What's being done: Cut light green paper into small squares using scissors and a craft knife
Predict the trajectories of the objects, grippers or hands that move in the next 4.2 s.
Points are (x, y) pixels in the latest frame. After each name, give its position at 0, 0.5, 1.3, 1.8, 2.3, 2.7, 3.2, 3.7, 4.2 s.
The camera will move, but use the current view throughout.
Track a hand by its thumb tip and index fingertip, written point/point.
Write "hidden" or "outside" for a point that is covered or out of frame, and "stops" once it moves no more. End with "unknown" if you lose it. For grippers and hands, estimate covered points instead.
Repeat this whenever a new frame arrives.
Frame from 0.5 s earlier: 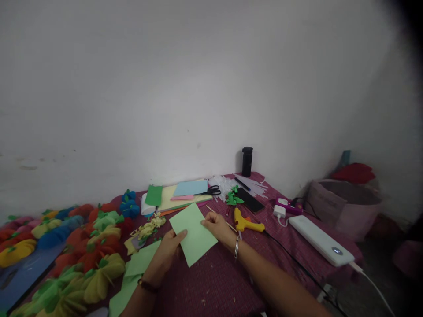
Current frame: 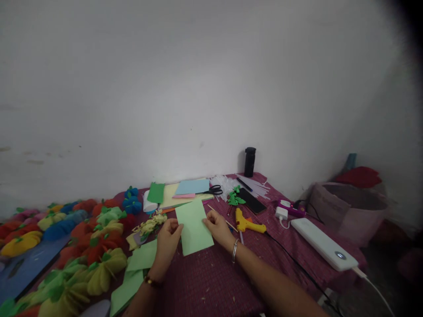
light green paper sheet: (194, 226) (194, 230) (195, 235) (195, 236) (194, 240) (195, 242) (195, 244) stops
left hand: (183, 224)/(180, 224) (180, 224)/(174, 209) (183, 226)/(183, 214) (189, 228)/(189, 228) (189, 229)/(193, 225) (190, 229)/(193, 227) (192, 229)/(195, 225) (192, 230)/(195, 229) (193, 230)/(194, 230)
right hand: (204, 220)/(209, 223) (203, 223)/(207, 225) (201, 224)/(206, 225) (201, 221)/(206, 224) (204, 223)/(194, 229) (205, 230)/(191, 231) (203, 230)/(189, 234) stops

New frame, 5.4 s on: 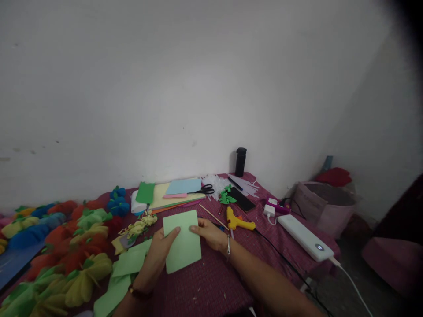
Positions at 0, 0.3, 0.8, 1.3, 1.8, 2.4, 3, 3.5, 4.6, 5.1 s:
light green paper sheet: (182, 240) (186, 240) (196, 237) (195, 236) (194, 238) (177, 229) (175, 232) (177, 232) hidden (180, 253)
left hand: (182, 228)/(181, 225) (183, 231)/(183, 227) (185, 238)/(187, 248) (190, 241)/(196, 236) (192, 242)/(197, 237) (183, 229)/(183, 227) (178, 232)/(181, 227) (178, 230)/(181, 226) unknown
right hand: (192, 229)/(186, 227) (196, 220)/(190, 221) (196, 216)/(192, 219) (198, 214)/(194, 215) (198, 215)/(194, 216) (187, 234)/(183, 219) (182, 244)/(177, 225) (183, 246)/(177, 224) (196, 228)/(199, 200) (189, 258)/(174, 260)

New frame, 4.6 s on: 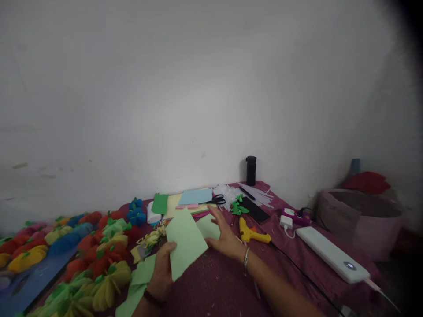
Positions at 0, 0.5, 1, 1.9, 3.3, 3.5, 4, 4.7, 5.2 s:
light green paper sheet: hidden (193, 261) (188, 241) (194, 246) (196, 243) (196, 242) (195, 244) (197, 243) (198, 242)
right hand: (208, 238)/(210, 209) (201, 268)/(187, 268) (199, 258)/(190, 258) (202, 245)/(200, 246) (204, 239)/(208, 248) (203, 239)/(208, 248) (204, 239)/(205, 247) (209, 229)/(209, 221) (209, 228)/(212, 231)

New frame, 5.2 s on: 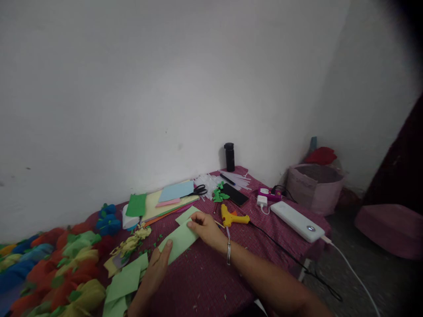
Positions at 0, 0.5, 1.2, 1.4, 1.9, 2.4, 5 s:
light green paper sheet: (178, 240) (178, 241) (186, 257) (186, 258) (184, 256) (184, 250) (143, 232)
left hand: (169, 244)/(169, 246) (170, 240)/(171, 247) (184, 249)/(178, 259) (185, 249)/(178, 259) (183, 246)/(186, 255) (180, 244)/(184, 248) (145, 235)/(144, 230)
right hand: (188, 224)/(191, 227) (189, 222)/(192, 227) (188, 235)/(190, 239) (187, 239)/(189, 242) (182, 241)/(183, 236) (187, 222)/(195, 230) (200, 210)/(196, 207)

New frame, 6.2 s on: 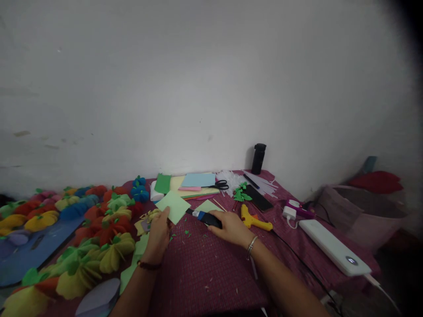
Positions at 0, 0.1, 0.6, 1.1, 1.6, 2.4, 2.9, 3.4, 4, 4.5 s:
light green paper sheet: (174, 206) (179, 207) (181, 208) (179, 207) (183, 210) (185, 213) (190, 218) (172, 198) (189, 217) (204, 216)
blue and black craft knife: (208, 218) (209, 218) (211, 215) (211, 216) (210, 217) (213, 214) (216, 205) (209, 221) (211, 244) (211, 244)
left hand: (171, 208)/(171, 214) (176, 209)/(175, 218) (182, 217)/(179, 214) (180, 212)/(179, 210) (184, 215)/(183, 212) (187, 217)/(185, 218) (192, 220)/(192, 223) (173, 208)/(171, 206) (183, 219)/(181, 222) (200, 213)/(203, 213)
right hand: (210, 228)/(207, 219) (212, 227)/(209, 217) (214, 224)/(212, 214) (214, 224)/(211, 214) (213, 225)/(210, 217) (215, 221)/(212, 213) (218, 214)/(216, 204) (215, 230)/(214, 221) (210, 222)/(205, 219) (214, 207)/(205, 210)

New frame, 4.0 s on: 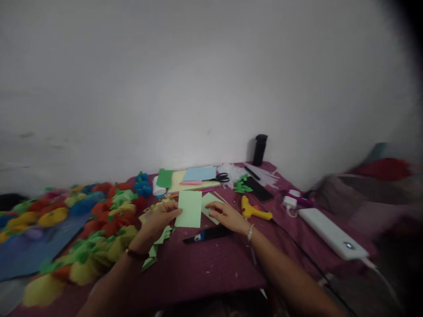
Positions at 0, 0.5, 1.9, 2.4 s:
light green paper sheet: (189, 209) (204, 208) stops
left hand: (184, 211)/(182, 214) (200, 205)/(204, 205) stops
right hand: (210, 213)/(206, 211) (213, 199)/(205, 202) (212, 202)/(201, 207) (209, 204)/(203, 206)

